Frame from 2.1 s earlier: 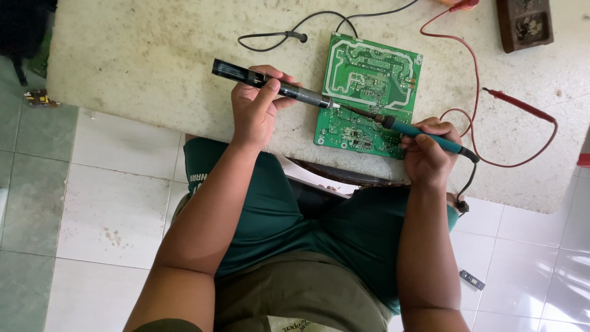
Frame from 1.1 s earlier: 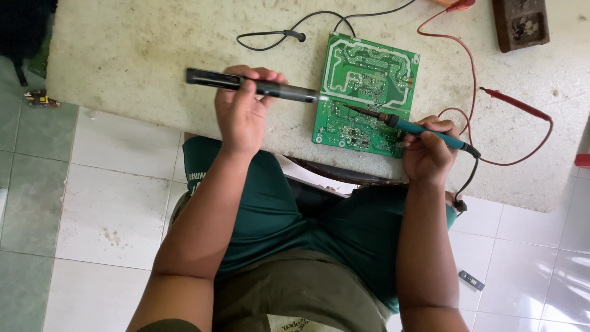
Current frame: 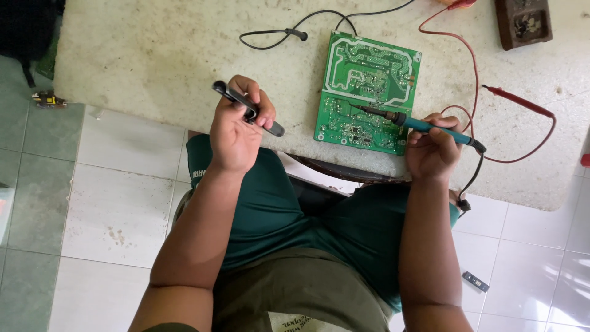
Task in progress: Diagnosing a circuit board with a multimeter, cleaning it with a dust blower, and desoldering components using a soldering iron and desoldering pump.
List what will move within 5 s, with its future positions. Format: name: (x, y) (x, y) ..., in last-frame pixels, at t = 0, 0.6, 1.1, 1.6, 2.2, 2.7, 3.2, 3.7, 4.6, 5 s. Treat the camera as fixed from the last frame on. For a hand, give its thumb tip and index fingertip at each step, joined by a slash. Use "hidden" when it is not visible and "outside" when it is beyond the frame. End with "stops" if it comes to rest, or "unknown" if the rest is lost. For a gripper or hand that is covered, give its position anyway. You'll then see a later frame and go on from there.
black desoldering pump: (251, 110) (248, 97) (261, 88) (259, 89) (260, 89) (261, 92) (259, 90) (228, 100) (267, 99) (278, 97)
teal soldering iron: (419, 125) (412, 128) (400, 127) (397, 127) (396, 127) (396, 127) (396, 127) (405, 125) stops
left hand: (246, 104)/(253, 99) (264, 102)/(257, 96) (260, 79)/(259, 79) (256, 80)/(255, 80) (260, 83)/(257, 80) (263, 86)/(260, 83) (262, 84)/(259, 82) (232, 91)/(232, 93) (268, 92)/(290, 110) (276, 101)/(279, 89)
right hand: (432, 132)/(437, 126) (426, 136)/(428, 129) (416, 136)/(422, 130) (413, 134)/(420, 130) (412, 134)/(419, 130) (412, 134)/(419, 129) (412, 134)/(419, 129) (422, 132)/(427, 126) stops

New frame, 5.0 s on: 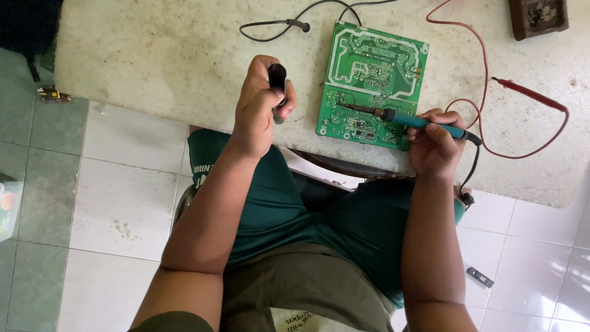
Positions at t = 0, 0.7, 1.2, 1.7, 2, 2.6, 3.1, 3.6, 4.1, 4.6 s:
black desoldering pump: (277, 92) (231, 98) (297, 68) (305, 73) (306, 79) (306, 80) (307, 80) (257, 75) (259, 96) (260, 93)
teal soldering iron: (410, 121) (442, 133) (448, 137) (438, 138) (434, 137) (433, 136) (433, 135) (442, 134) stops
left hand: (276, 96)/(278, 84) (248, 99)/(252, 95) (300, 66)/(304, 60) (311, 62)/(311, 65) (313, 67)/(312, 71) (316, 70)/(314, 73) (315, 69)/(315, 73) (273, 79)/(269, 76) (244, 82)/(275, 111) (264, 92)/(268, 86)
right hand: (428, 127)/(432, 123) (462, 143)/(464, 133) (460, 145)/(463, 138) (435, 139)/(443, 137) (431, 139)/(439, 137) (430, 137)/(437, 134) (431, 137)/(439, 134) (444, 135)/(451, 133) stops

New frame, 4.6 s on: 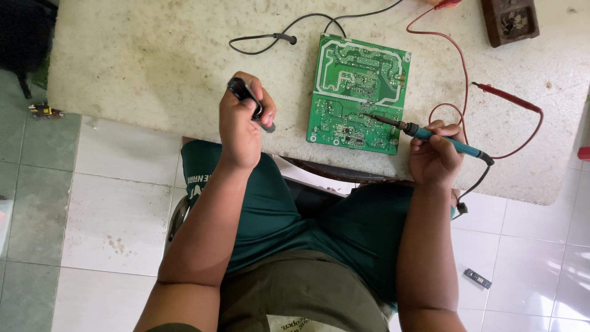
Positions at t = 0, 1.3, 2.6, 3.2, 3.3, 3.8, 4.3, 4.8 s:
black desoldering pump: (251, 103) (297, 82) (304, 90) (302, 90) (300, 89) (232, 96) (247, 111) (245, 103)
left hand: (254, 102)/(258, 96) (300, 72)/(303, 74) (310, 83)/(312, 83) (306, 79)/(307, 80) (304, 79)/(308, 82) (202, 92)/(246, 106) (236, 107)/(264, 131) (250, 102)/(263, 117)
right hand: (432, 139)/(439, 135) (424, 144)/(429, 142) (420, 142)/(429, 141) (420, 142)/(428, 140) (421, 142)/(428, 140) (431, 140)/(438, 138) stops

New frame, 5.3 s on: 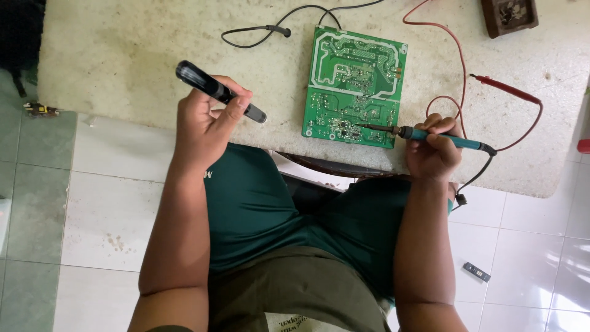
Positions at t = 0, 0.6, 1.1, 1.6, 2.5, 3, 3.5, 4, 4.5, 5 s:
black desoldering pump: (223, 93) (278, 83) (274, 87) (278, 90) (277, 92) (219, 99) (256, 108) (241, 103) (235, 101) (271, 86)
teal soldering iron: (426, 136) (413, 137) (409, 136) (409, 136) (410, 136) (412, 135) (409, 135) stops
left hand: (242, 97)/(239, 94) (281, 74)/(281, 77) (279, 80)/(278, 78) (284, 84)/(283, 82) (282, 85)/(282, 86) (180, 97)/(232, 112) (259, 109)/(270, 129) (253, 107)/(261, 113) (255, 106)/(257, 102) (273, 77)/(274, 80)
right hand: (428, 138)/(435, 135) (406, 138)/(416, 137) (402, 138)/(414, 136) (402, 136)/(413, 135) (403, 136)/(414, 135) (407, 136)/(415, 133) stops

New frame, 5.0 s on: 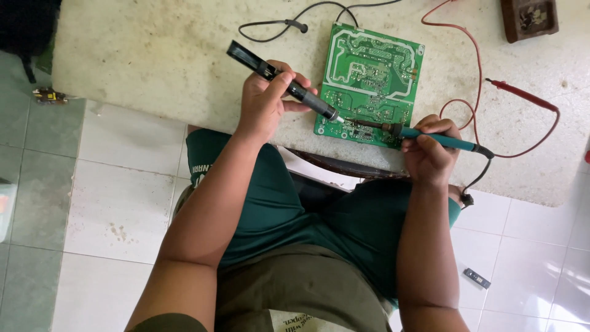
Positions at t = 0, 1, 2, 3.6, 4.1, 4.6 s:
black desoldering pump: (285, 83) (284, 88) (275, 89) outside stops
teal soldering iron: (419, 136) (416, 135) (427, 138) (467, 147) (544, 68) outside
left hand: (289, 75)/(289, 77) (291, 81)/(292, 83) (267, 75)/(273, 80) (328, 66)/(323, 71) (313, 72)/(301, 83) (309, 71)/(298, 83)
right hand: (419, 137)/(425, 134) (415, 137)/(422, 134) (422, 138)/(427, 133) (470, 160)/(474, 152) unknown

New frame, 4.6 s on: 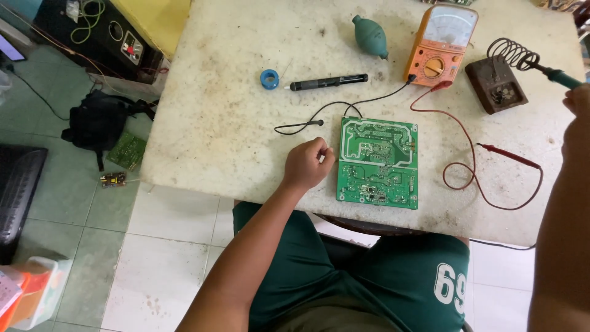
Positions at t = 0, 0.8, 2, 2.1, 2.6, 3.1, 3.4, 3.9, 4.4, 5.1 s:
teal soldering iron: (559, 77) (537, 61) (542, 64) stops
green and brown circuit board: (378, 161) (378, 161) (378, 161) (378, 161) (378, 161) (388, 165) (401, 146) (389, 163) (383, 166) (380, 171)
black multimeter probe lead: (318, 112) (318, 112) (318, 112) (318, 112) (318, 112) (318, 112) (318, 112) (318, 112) (318, 112) (327, 91)
right hand: (583, 83)/(582, 85) (544, 61)/(553, 63) (528, 94)/(506, 94) (509, 104)/(494, 104) (390, 132)/(388, 104) (392, 127)/(390, 122) (418, 135)/(417, 132) (389, 207)/(385, 195) (372, 218)/(377, 196) (343, 102)/(344, 99)

